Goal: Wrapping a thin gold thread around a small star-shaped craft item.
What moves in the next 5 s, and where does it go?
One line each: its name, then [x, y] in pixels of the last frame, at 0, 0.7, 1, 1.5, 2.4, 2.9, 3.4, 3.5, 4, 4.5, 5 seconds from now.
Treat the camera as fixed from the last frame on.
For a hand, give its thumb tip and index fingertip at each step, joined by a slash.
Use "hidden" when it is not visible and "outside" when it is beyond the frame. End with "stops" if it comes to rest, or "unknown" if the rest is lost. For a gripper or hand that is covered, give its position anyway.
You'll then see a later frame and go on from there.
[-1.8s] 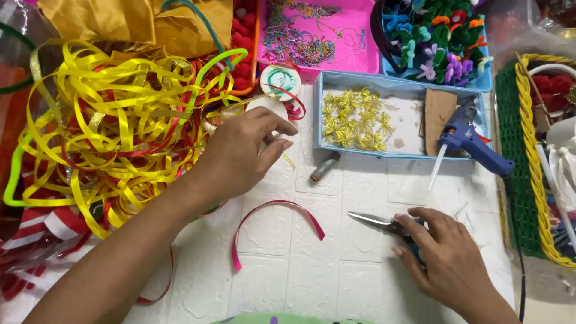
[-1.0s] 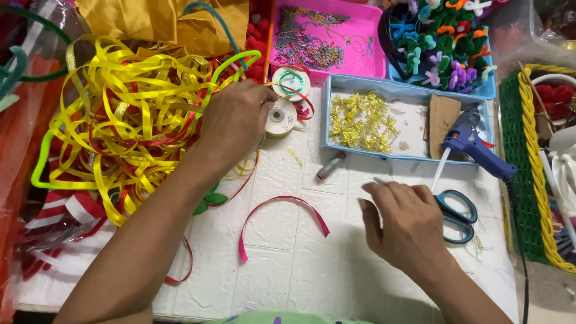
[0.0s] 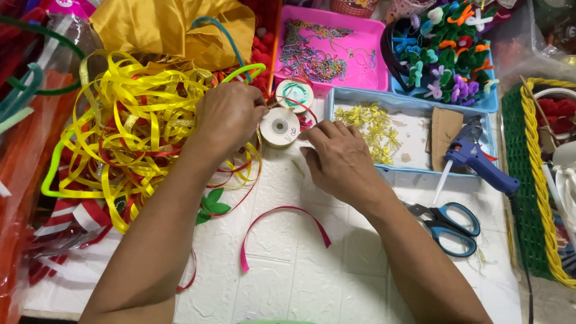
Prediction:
thin gold ribbon thread: [261, 131] [330, 130] [355, 136] [325, 141] [281, 108] [259, 106] [285, 103] [296, 106] [329, 120] [330, 121] [331, 125]
left hand: [261, 110]/[260, 108] [311, 144]/[310, 146] [325, 163]/[322, 157] [330, 132]/[330, 138] [285, 108]/[286, 108] [250, 113]/[251, 116] [286, 110]/[286, 114] [294, 112]/[292, 115] [325, 129]/[327, 124] [328, 126]/[332, 125] [328, 129]/[332, 123]
right hand: [305, 148]/[303, 141] [352, 125]/[313, 120] [369, 122]/[356, 139] [313, 151]/[308, 170] [308, 163]/[311, 164] [295, 163]/[308, 162] [308, 166]/[308, 165] [312, 153]/[315, 156] [342, 121]/[339, 119] stops

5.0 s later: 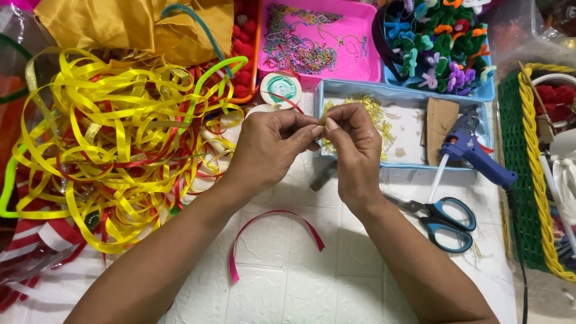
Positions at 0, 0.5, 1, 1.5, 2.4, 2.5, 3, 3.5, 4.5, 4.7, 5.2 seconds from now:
thin gold ribbon thread: [322, 123] [320, 125] [325, 127] [330, 131] [336, 132] [337, 133] [327, 130] [300, 113] [317, 132] stops
left hand: [319, 129]/[324, 122] [314, 132]/[320, 128] [317, 134]/[324, 129] [316, 138]/[329, 131] [327, 141]/[333, 136] [326, 140]/[333, 135] [317, 135]/[322, 132] [297, 118]/[301, 114] [315, 133]/[324, 126] [321, 134]/[327, 121] [312, 129]/[324, 116]
right hand: [333, 120]/[330, 119] [325, 120]/[321, 116] [329, 118]/[328, 123] [339, 110]/[342, 115] [345, 112]/[344, 119] [346, 112]/[346, 118] [345, 109]/[346, 112] [326, 130]/[325, 129] [325, 125]/[321, 127] [330, 123]/[328, 130] [335, 121]/[330, 130]

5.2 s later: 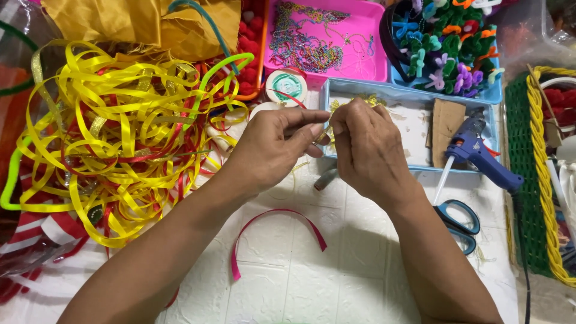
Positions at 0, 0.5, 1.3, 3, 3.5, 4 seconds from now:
thin gold ribbon thread: [324, 129] [323, 133] [332, 133] [320, 143] [319, 146] [327, 139]
left hand: [318, 128]/[330, 115] [318, 138]/[325, 134] [320, 129]/[325, 131] unknown
right hand: [341, 121]/[336, 129] [335, 123]/[330, 133] [343, 119]/[340, 131] [344, 124]/[346, 129] stops

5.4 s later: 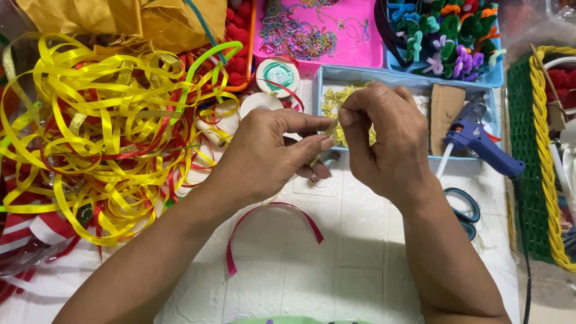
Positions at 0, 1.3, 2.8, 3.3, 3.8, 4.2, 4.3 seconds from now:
thin gold ribbon thread: [331, 129] [328, 133] [320, 135] [308, 134] [314, 129] [319, 130] [319, 130]
left hand: [331, 139]/[337, 124] [326, 135]/[327, 138] [323, 135]/[315, 148] [313, 104]/[324, 127] [320, 123]/[319, 130] [322, 126]/[325, 122] [322, 127]/[325, 121]
right hand: [352, 109]/[349, 118] [360, 105]/[347, 95] [339, 121]/[320, 116] [353, 109]/[341, 116] [335, 115]/[333, 122] [331, 124]/[337, 124] [332, 124]/[337, 126]

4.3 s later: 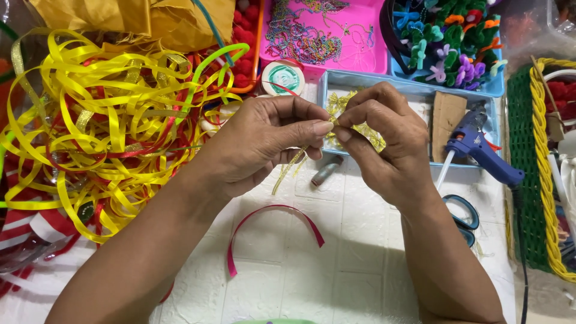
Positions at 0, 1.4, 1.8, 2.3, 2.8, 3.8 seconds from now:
thin gold ribbon thread: [324, 131] [314, 144] [313, 146] [312, 132] [324, 135] [320, 126]
left hand: [327, 128]/[330, 122] [329, 124]/[334, 114] [329, 125]/[332, 114] [324, 112]/[319, 101] [328, 117]/[324, 105] [319, 108]/[314, 103]
right hand: [337, 126]/[341, 127] [335, 125]/[341, 129] [334, 125]/[340, 128] [341, 119]/[331, 112] [333, 121]/[335, 126] [319, 133]/[329, 142]

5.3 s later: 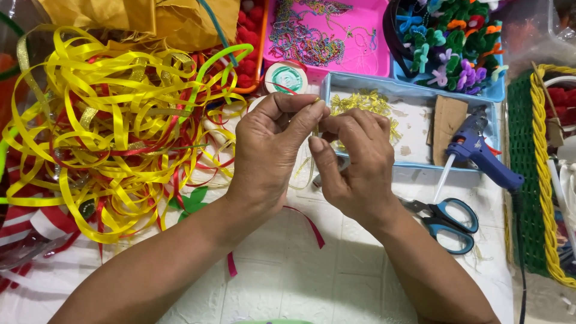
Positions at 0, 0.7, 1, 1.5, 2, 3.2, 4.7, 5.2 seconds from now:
thin gold ribbon thread: [316, 133] [330, 131] [345, 149] [340, 143] [346, 136] [357, 140] [341, 128] [352, 130]
left hand: [321, 108]/[314, 101] [325, 105]/[321, 82] [328, 128]/[347, 122] [324, 128]/[340, 127] [327, 125]/[337, 122] [338, 136]/[343, 133] [337, 127]/[344, 120] [346, 139]/[347, 116]
right hand: [318, 137]/[320, 134] [335, 138]/[333, 147] [345, 140]/[341, 147] [348, 137]/[337, 146] [351, 136]/[345, 148] [357, 123]/[353, 132] [351, 121]/[351, 115] [371, 117]/[371, 130]

